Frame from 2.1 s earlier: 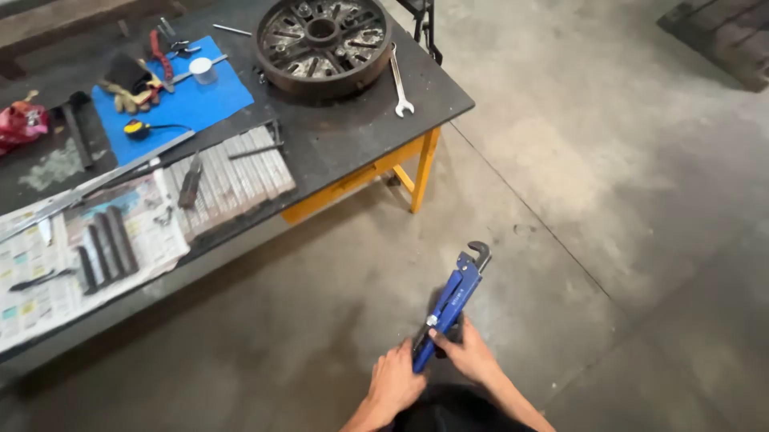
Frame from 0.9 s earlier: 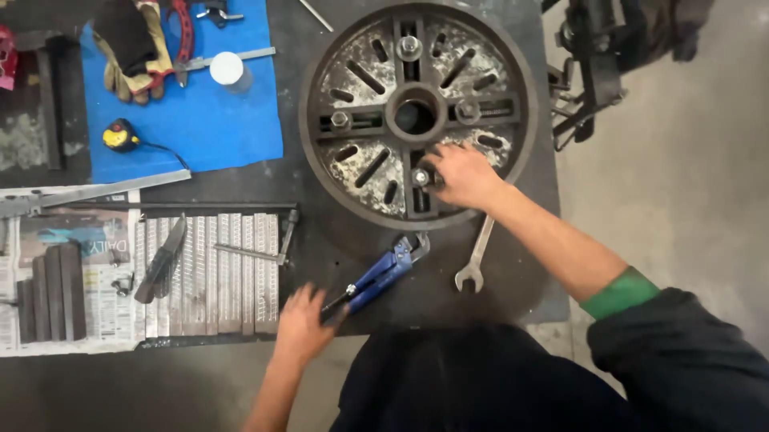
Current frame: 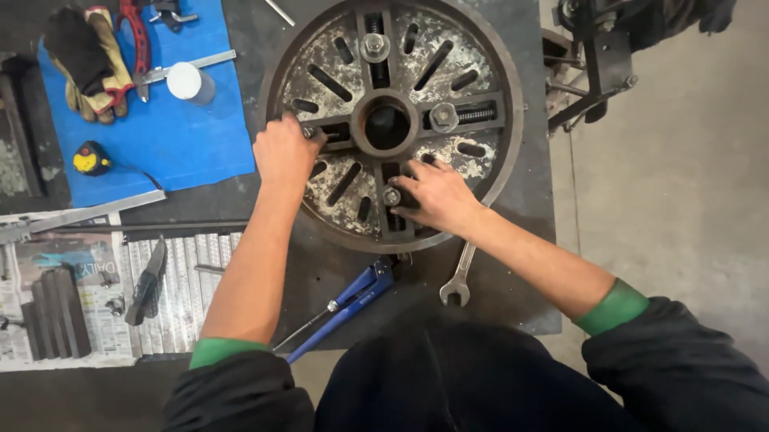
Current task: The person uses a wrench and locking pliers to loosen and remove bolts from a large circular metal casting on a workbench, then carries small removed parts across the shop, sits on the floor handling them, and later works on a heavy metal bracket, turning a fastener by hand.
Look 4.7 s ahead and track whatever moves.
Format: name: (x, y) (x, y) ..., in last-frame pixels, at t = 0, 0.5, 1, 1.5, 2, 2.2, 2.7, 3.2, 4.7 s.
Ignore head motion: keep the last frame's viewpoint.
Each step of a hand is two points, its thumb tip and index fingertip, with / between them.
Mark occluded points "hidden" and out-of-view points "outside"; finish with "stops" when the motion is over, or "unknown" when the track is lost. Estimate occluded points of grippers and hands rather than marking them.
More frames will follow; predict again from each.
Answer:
silver combination spanner: (467, 252) (467, 252) (467, 252) (467, 252) (511, 260) (485, 253) (319, 283) (323, 276) (166, 253)
steel hex nut on bolt: (308, 132) (307, 130) (310, 133) (281, 150) stops
left hand: (325, 137)/(291, 129) (322, 129)/(297, 129) (326, 135)/(299, 126) (314, 181)/(304, 180) (491, 292)/(471, 258) (478, 279)/(462, 270) (331, 281)/(319, 277) (329, 277)/(318, 290) (240, 247)/(255, 226)
right hand: (398, 215)/(396, 179) (399, 206)/(396, 173) (397, 210)/(400, 172) (483, 161)/(489, 156) (563, 211)/(570, 205) (534, 209)/(548, 195) (390, 199)/(392, 186) (397, 201)/(404, 188) (308, 118)/(335, 99)

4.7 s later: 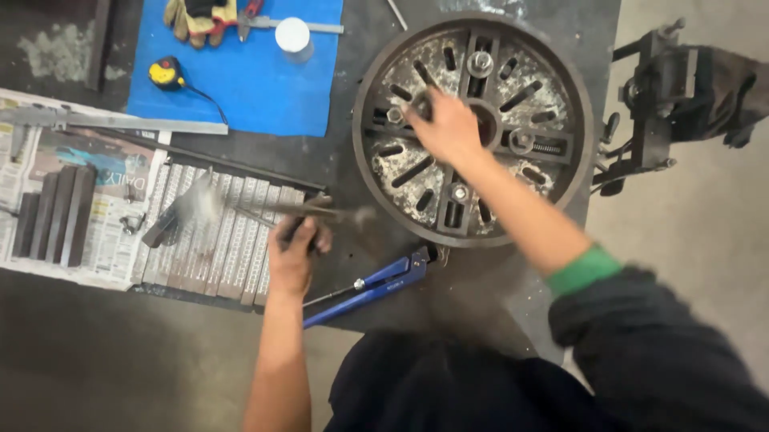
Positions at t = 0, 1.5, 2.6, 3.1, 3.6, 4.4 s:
silver combination spanner: (288, 209) (335, 166) (341, 256) (358, 172) (393, 179) (351, 148)
steel hex nut on bolt: (395, 114) (376, 132) (411, 121) (407, 124) (402, 122) (408, 130)
left hand: (313, 221)/(324, 205) (323, 187)/(322, 152) (350, 261)/(338, 263) (374, 170)/(356, 168) (388, 178)/(371, 151) (366, 165)/(370, 133)
right hand: (398, 117)/(419, 105) (380, 238)/(386, 219) (410, 138)/(414, 110) (410, 144)/(412, 106) (417, 140)/(405, 106) (416, 149)/(412, 109)

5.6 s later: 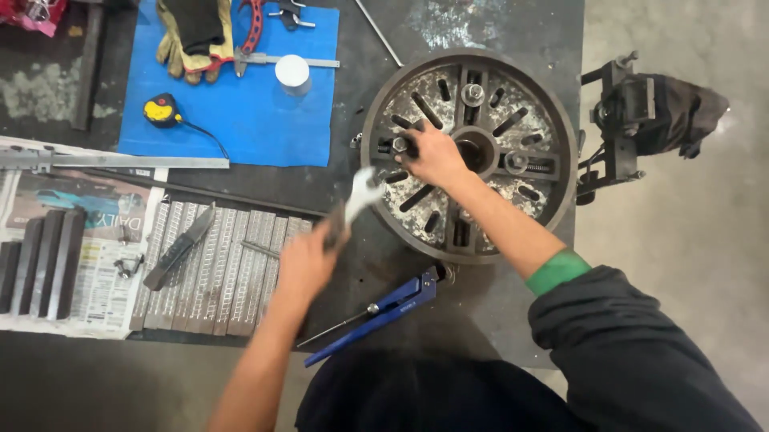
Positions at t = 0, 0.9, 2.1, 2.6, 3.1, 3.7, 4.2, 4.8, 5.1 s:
silver combination spanner: (327, 238) (364, 203) (341, 281) (344, 305) (355, 287) (380, 303) (377, 299) (385, 182) (392, 161)
steel hex nut on bolt: (515, 161) (515, 161) (515, 161) (515, 161) (515, 161) (520, 149) (512, 139) stops
left hand: (348, 235)/(336, 212) (373, 188)/(343, 175) (337, 272)/(325, 255) (348, 292)/(329, 268) (365, 279)/(360, 251) (368, 285)/(352, 269) (363, 282)/(350, 265) (371, 178)/(358, 158) (383, 168)/(369, 150)
right hand: (399, 161)/(403, 134) (405, 167)/(403, 132) (393, 162)/(402, 131) (400, 161)/(400, 129) (529, 211)/(540, 190) (511, 167)/(509, 131) (471, 234)/(461, 201) (485, 98)/(497, 79) (449, 110)/(459, 68)

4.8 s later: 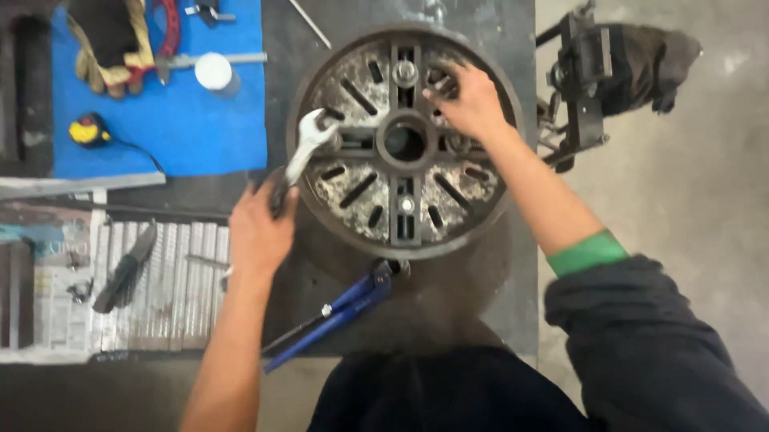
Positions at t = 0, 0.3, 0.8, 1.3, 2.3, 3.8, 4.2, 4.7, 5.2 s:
blue pipe wrench pliers: (336, 312) (336, 312) (336, 312) (336, 312) (339, 312) (428, 228) (429, 223) (439, 249) (449, 245)
silver combination spanner: (276, 198) (281, 165) (277, 159) (269, 282) (343, 269) stops
steel hex nut on bolt: (458, 142) (458, 142) (458, 142) (458, 142) (458, 142) (458, 142) (458, 142) (445, 126) (445, 128)
left hand: (291, 188)/(278, 167) (304, 176)/(291, 158) (297, 184)/(286, 169) (285, 273)/(271, 263) (343, 345)/(316, 313) (412, 218)/(397, 195) (419, 211)/(391, 191) (448, 142)/(433, 115) (436, 145)/(438, 111)
right hand: (421, 94)/(436, 72) (394, 107)/(401, 62) (390, 99)/(390, 57) (393, 79)/(404, 53) (441, 292)/(439, 286) (440, 216)/(433, 199) (439, 212)/(442, 188) (463, 234)/(461, 218) (467, 234)/(462, 211)

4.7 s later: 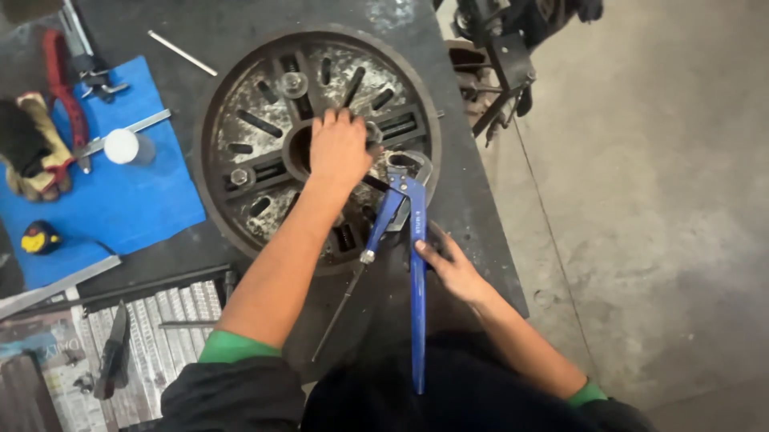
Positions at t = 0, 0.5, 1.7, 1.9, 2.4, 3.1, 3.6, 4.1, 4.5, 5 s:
blue pipe wrench pliers: (408, 258) (419, 257) (391, 254) (393, 253) (416, 228) (425, 208) (400, 223) (390, 230) (447, 199) (384, 246)
steel hex nut on bolt: (371, 133) (376, 134) (383, 147) (383, 147) (366, 146) (379, 133) (388, 136) (390, 136) (391, 143) (376, 145)
left hand: (382, 149)/(358, 125) (374, 153)/(366, 117) (355, 232)/(320, 218) (355, 232)/(322, 217) (382, 233)/(386, 220) (484, 256)/(392, 205) (424, 275)/(373, 203) (419, 267)/(355, 204) (524, 251)/(423, 207) (427, 290)/(357, 226)
right hand: (421, 241)/(426, 220) (419, 243)/(419, 215) (396, 223)/(405, 198) (397, 222)/(404, 193) (426, 199)/(425, 174) (422, 200)/(419, 170) (407, 211)/(413, 171) (410, 191)/(415, 168) (451, 161)/(444, 144) (400, 197)/(405, 168)

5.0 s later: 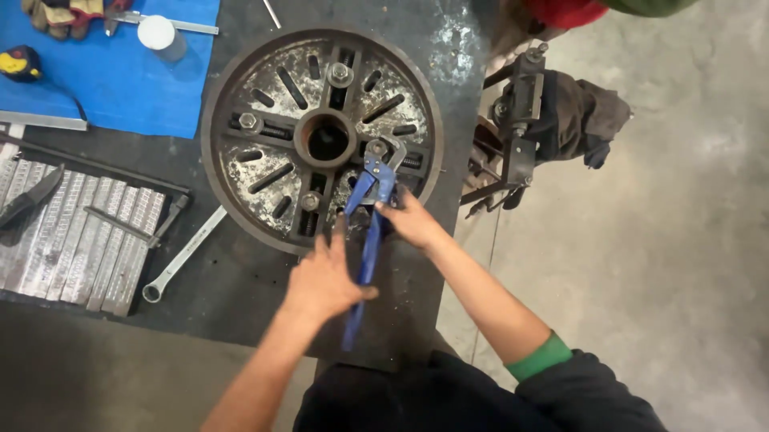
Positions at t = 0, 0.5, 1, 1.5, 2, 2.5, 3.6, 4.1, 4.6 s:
blue pipe wrench pliers: (368, 235) (369, 236) (448, 227) (358, 242) (418, 236) (445, 217) (381, 193) (449, 208) (464, 196)
steel hex nut on bolt: (376, 149) (392, 147) (402, 155) (382, 152) (385, 155) (399, 143) (428, 121) (394, 137) (409, 122)
left hand: (375, 296)/(332, 212) (382, 288)/(330, 203) (496, 291)/(409, 227) (357, 298)/(332, 209) (432, 297)/(368, 225) (505, 276)/(410, 215) (369, 250)/(373, 164) (480, 257)/(423, 210) (472, 259)/(495, 238)
right hand: (375, 204)/(386, 181) (391, 198)/(395, 184) (435, 197)/(440, 174) (375, 204)/(378, 191) (417, 190)/(412, 195) (433, 167)/(438, 161) (411, 153)/(408, 150) (434, 155)/(438, 164) (451, 141)/(454, 137)

